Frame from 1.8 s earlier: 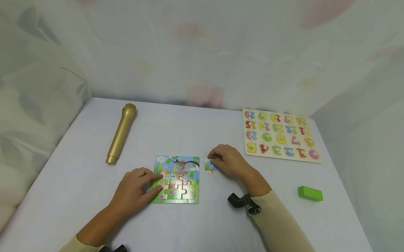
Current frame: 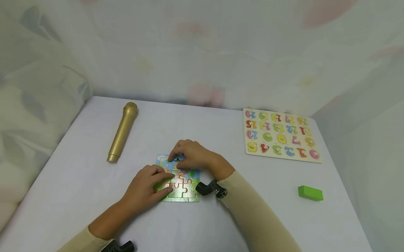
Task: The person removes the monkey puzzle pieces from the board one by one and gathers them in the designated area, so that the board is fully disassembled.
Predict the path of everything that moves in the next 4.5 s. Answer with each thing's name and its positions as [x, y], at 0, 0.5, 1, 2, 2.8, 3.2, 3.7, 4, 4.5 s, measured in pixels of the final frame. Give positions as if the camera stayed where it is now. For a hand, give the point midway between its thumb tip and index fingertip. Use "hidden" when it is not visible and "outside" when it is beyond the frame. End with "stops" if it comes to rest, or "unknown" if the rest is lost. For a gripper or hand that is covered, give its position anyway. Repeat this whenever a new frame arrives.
blue jigsaw piece with monkey and branch: [178, 162] [179, 162] [178, 162] [179, 161] [179, 162] [179, 161] [180, 161] [182, 161] [197, 160]
right hand: [168, 164] [171, 165] [170, 165] [170, 163] [171, 164] [172, 163] [171, 161] [176, 158] [193, 157]

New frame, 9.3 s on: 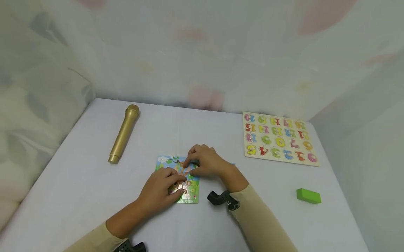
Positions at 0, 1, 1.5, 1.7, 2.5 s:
jigsaw piece with branch end and cloud: [191, 166] [190, 166] [191, 165] [191, 165] [204, 164]
right hand: [182, 171] [182, 172] [183, 164] [184, 163] [199, 160]

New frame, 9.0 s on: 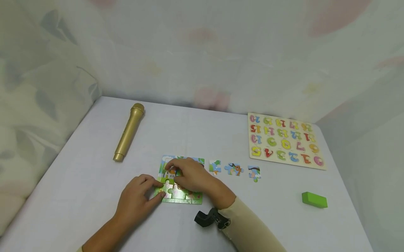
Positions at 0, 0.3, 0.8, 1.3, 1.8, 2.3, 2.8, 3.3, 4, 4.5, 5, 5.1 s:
green jigsaw piece with orange patch: [169, 176] [169, 176] [171, 175] [190, 174] [208, 179] [213, 184] [214, 184] [214, 184] [210, 185] hidden hidden hidden
left hand: [158, 192] [158, 192] [158, 192] [158, 192] [158, 192] [158, 192] [158, 192] [158, 192] [163, 192] [169, 192] stops
right hand: [165, 174] [162, 174] [164, 169] [188, 170] [205, 178] [211, 181] [212, 182] [212, 182] [204, 177] [179, 172] [176, 175] [177, 175]

